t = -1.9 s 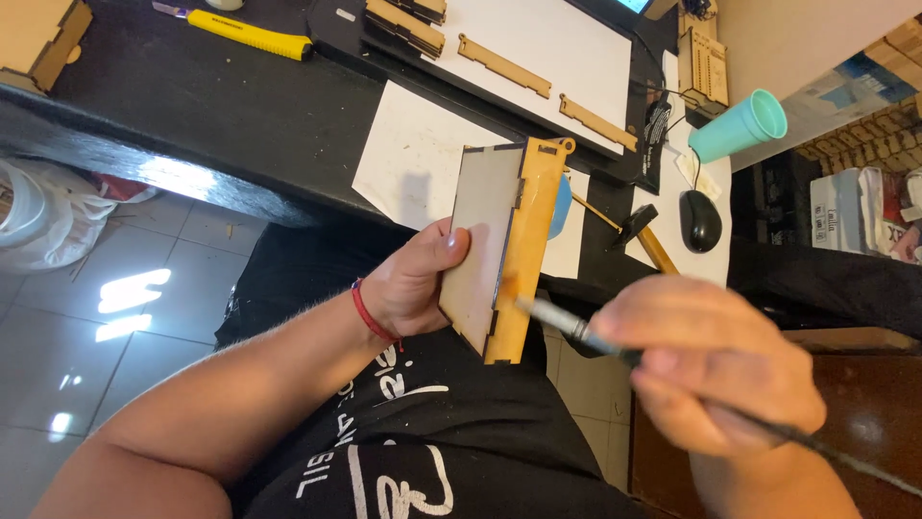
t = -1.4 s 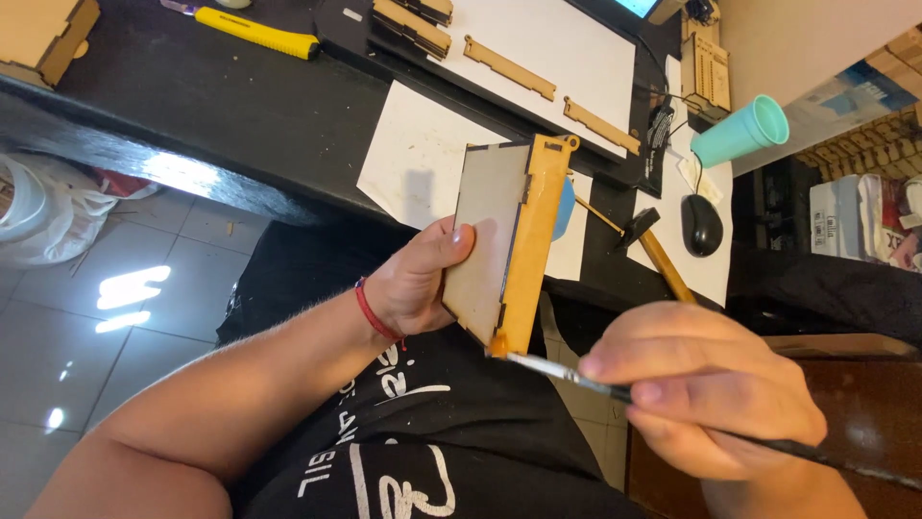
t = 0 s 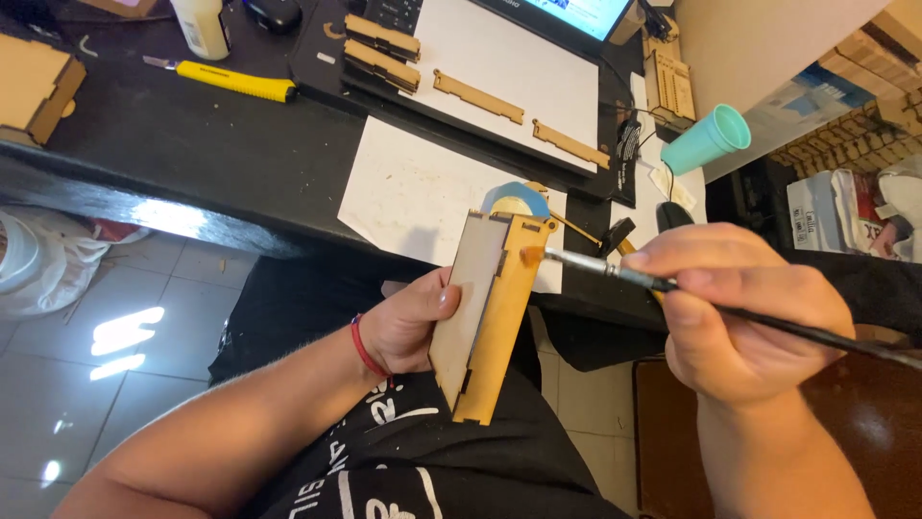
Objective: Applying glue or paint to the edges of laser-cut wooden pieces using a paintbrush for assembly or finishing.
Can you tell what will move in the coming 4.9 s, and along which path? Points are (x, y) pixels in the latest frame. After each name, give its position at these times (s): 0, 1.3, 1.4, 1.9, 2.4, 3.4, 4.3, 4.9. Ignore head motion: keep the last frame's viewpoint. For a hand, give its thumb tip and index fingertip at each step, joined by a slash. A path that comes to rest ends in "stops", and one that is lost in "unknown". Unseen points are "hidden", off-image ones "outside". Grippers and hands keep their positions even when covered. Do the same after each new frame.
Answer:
black-handled paintbrush: (720, 307) (726, 384) (735, 375) (744, 332) (713, 374) (728, 358) (726, 385) (706, 392)
right hand: (679, 290)/(690, 282) (657, 351)/(678, 344) (680, 354)/(701, 335) (686, 305)/(702, 294) (652, 357)/(674, 337) (651, 346)/(658, 324) (640, 366)/(649, 350) (666, 378)/(682, 373)

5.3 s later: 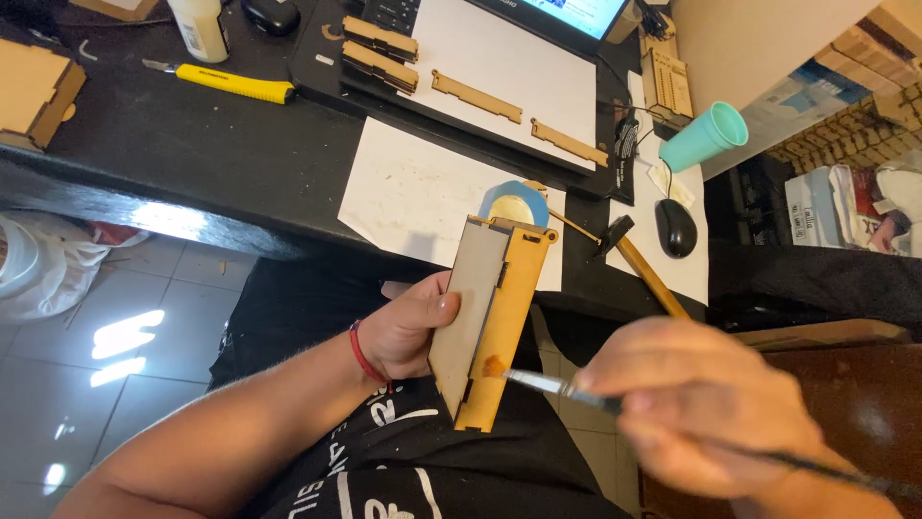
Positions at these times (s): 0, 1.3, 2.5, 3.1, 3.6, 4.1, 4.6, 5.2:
laser-cut wooden box: (487, 319) (496, 318) (488, 297) (489, 284) (489, 282) (487, 285) (490, 309) (496, 315)
black-handled paintbrush: (691, 430) (671, 430) (661, 394) (655, 454) (644, 451) (662, 417) (661, 407) (626, 478)
left hand: (452, 306)/(506, 296) (461, 305)/(514, 293) (455, 287)/(502, 283) (449, 280)/(501, 274) (452, 280)/(501, 270) (451, 280)/(502, 268) (454, 295)/(510, 288) (461, 301)/(513, 294)
right hand: (629, 426)/(619, 415) (621, 405)/(637, 422) (638, 399)/(649, 385) (635, 457)/(638, 446) (599, 443)/(600, 435) (627, 402)/(660, 411) (647, 414)/(624, 380) (584, 465)/(569, 436)

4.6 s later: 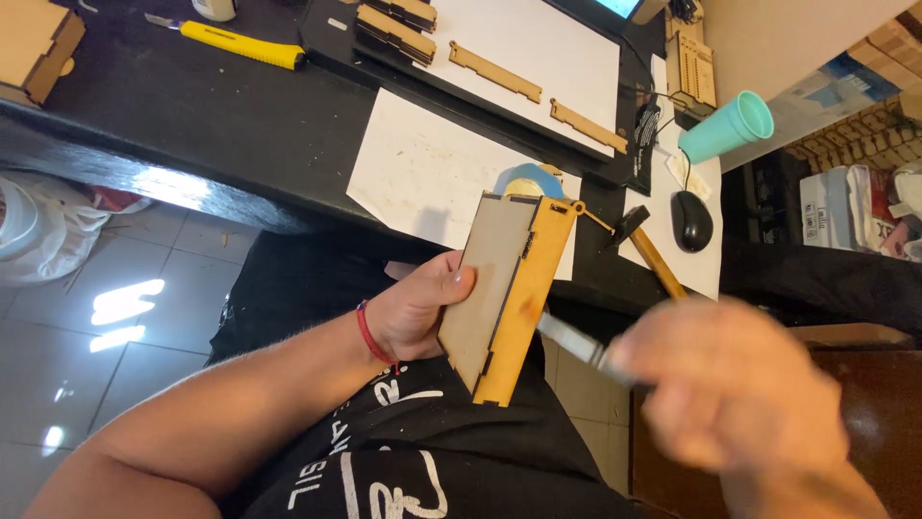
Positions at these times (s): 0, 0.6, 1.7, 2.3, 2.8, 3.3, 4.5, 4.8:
laser-cut wooden box: (504, 294) (510, 301) (512, 293) (509, 309) (512, 317) (504, 312) (437, 248) (444, 250)
black-handled paintbrush: (684, 404) (647, 475) (670, 422) (760, 322) (700, 442) (731, 364) (711, 353) (682, 379)
left hand: (468, 278)/(525, 273) (475, 285)/(528, 280) (475, 278)/(528, 272) (478, 291)/(527, 286) (481, 296)/(531, 293) (477, 291)/(526, 292) (437, 228)/(506, 264) (455, 241)/(522, 276)
right hand: (669, 410)/(645, 374) (601, 459)/(588, 430) (638, 413)/(605, 377) (710, 305)/(718, 286) (669, 427)/(652, 405) (689, 351)/(702, 363) (622, 301)/(649, 283) (602, 345)/(597, 327)

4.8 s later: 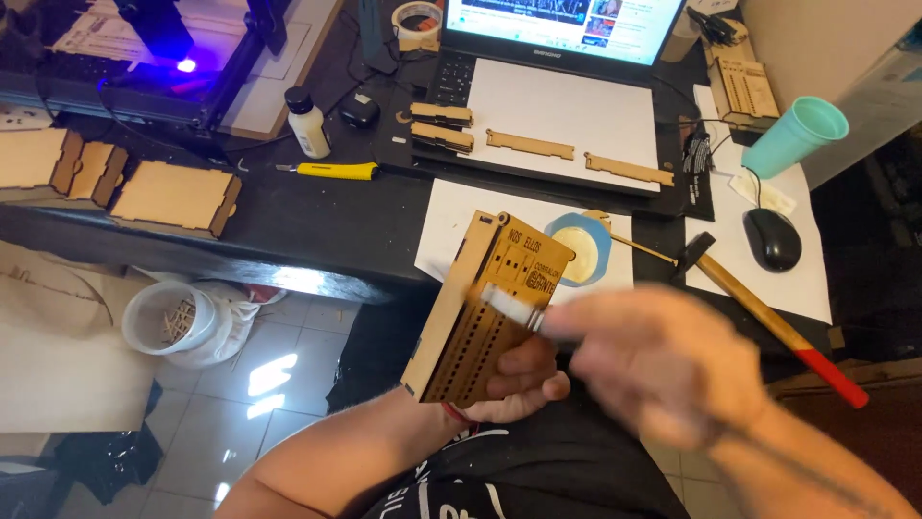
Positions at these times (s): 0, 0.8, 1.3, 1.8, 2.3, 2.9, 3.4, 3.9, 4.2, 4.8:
laser-cut wooden box: (484, 308) (496, 321) (498, 326) (514, 344) (546, 353) (554, 354) (562, 351) (523, 268) (503, 251) (519, 241)
black-handled paintbrush: (670, 398) (685, 415) (714, 411) (762, 369) (819, 319) (761, 376) (789, 303) (845, 313) (746, 342) (647, 262)
left hand: (495, 299)/(551, 323) (496, 313)/(555, 331) (494, 316)/(556, 337) (513, 305)/(557, 339) (519, 313)/(571, 333) (524, 312)/(567, 330) (527, 314)/(567, 324) (500, 278)/(530, 253) (478, 250)/(510, 250) (505, 245)/(532, 238)
right hand: (599, 373)/(586, 357) (616, 378)/(619, 357) (621, 362)/(624, 349) (689, 359)/(705, 340) (748, 290)/(748, 318) (691, 363)/(708, 375) (749, 276)/(751, 304) (868, 315)/(889, 324) (688, 318)/(694, 314) (617, 256)/(618, 251)

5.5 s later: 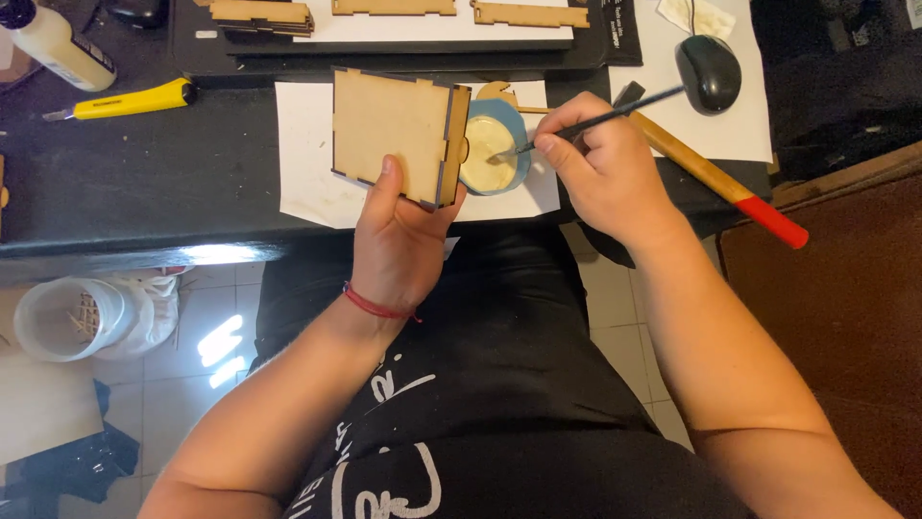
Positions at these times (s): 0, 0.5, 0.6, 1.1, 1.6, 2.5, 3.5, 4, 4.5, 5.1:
black-handled paintbrush: (583, 125) (585, 113) (595, 113) (649, 125) (556, 115) (656, 128) (612, 270) (616, 314) (617, 328) (667, 316)
left hand: (381, 146)/(412, 127) (392, 159)/(399, 122) (391, 158)/(400, 123) (388, 161)/(391, 122) (387, 141)/(414, 118) (376, 146)/(413, 129) (375, 165)/(406, 129) (359, 160)/(398, 117) (357, 160)/(397, 131) (364, 166)/(406, 126)
right hand: (537, 137)/(539, 138) (543, 122)/(548, 126) (557, 118)/(561, 124) (594, 124)/(598, 126) (522, 130)/(523, 132) (626, 114)/(631, 115) (528, 234)/(531, 223) (520, 273)/(532, 257) (512, 293)/(522, 277) (549, 275)/(561, 258)

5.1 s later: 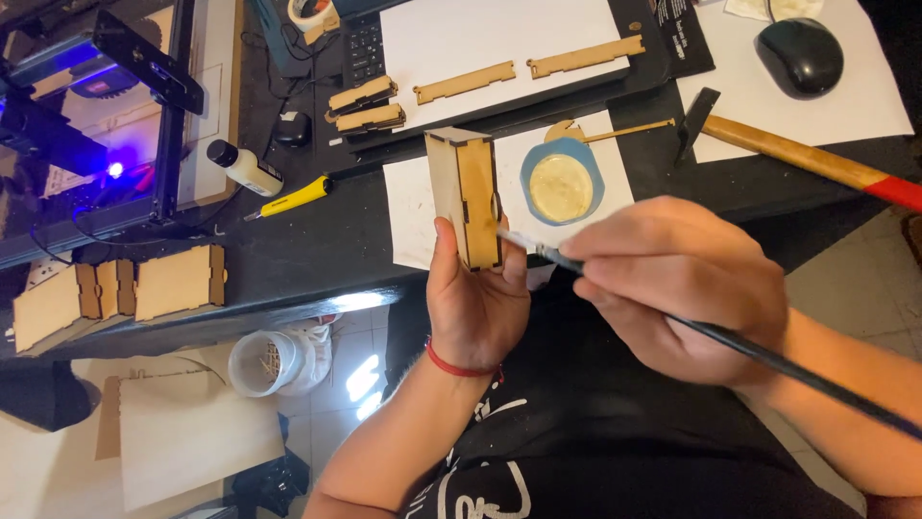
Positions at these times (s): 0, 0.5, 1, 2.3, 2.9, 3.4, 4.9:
laser-cut wooden box: (464, 198) (466, 200) (476, 205) (475, 218) (477, 231) (476, 228) (468, 222)
black-handled paintbrush: (691, 324) (667, 339) (692, 229) (739, 172) (718, 220) (708, 247) (723, 333)
left hand: (442, 225)/(475, 186) (442, 223)/(479, 196) (453, 229)/(480, 197) (454, 243)/(480, 211) (453, 251)/(481, 219) (453, 250)/(481, 219) (449, 247)/(476, 209)
right hand: (579, 297)/(583, 281) (553, 326)/(552, 311) (560, 189)/(587, 198) (635, 155)/(627, 176) (620, 222)/(623, 204) (622, 243)/(610, 234) (603, 294)/(614, 291)

